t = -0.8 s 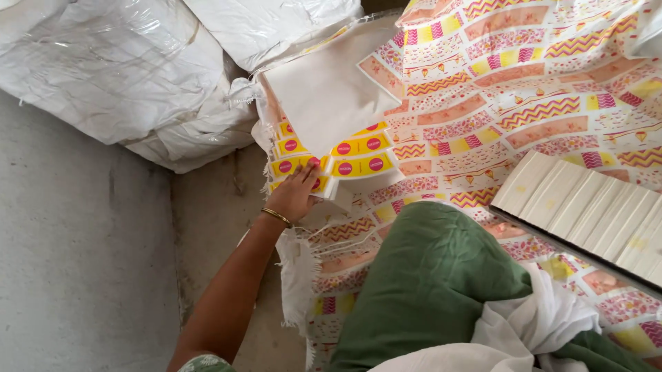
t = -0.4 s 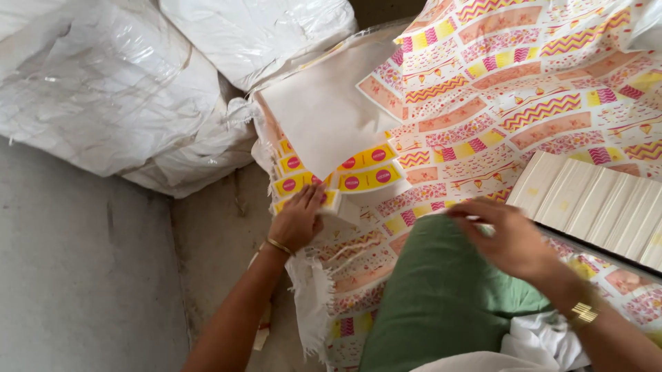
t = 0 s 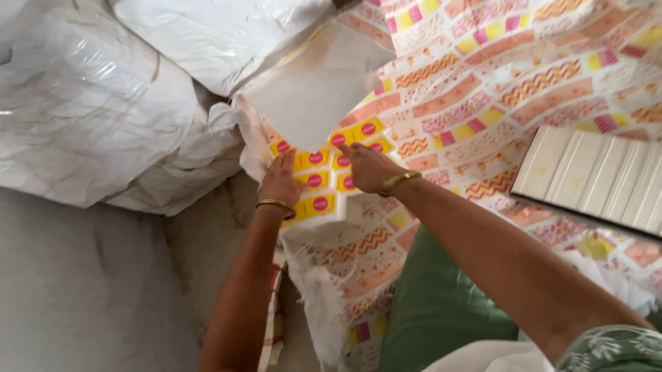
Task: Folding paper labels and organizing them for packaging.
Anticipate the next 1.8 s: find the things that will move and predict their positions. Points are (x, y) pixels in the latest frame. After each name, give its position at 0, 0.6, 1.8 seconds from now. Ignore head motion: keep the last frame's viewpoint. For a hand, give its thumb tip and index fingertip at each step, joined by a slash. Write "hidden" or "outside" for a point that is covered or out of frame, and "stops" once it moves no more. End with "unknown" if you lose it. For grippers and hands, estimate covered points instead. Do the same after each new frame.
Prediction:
left hand: (307, 187)/(295, 152) (318, 182)/(295, 171) (311, 187)/(298, 177)
right hand: (357, 172)/(344, 157) (316, 156)/(311, 133) (466, 204)/(461, 196)

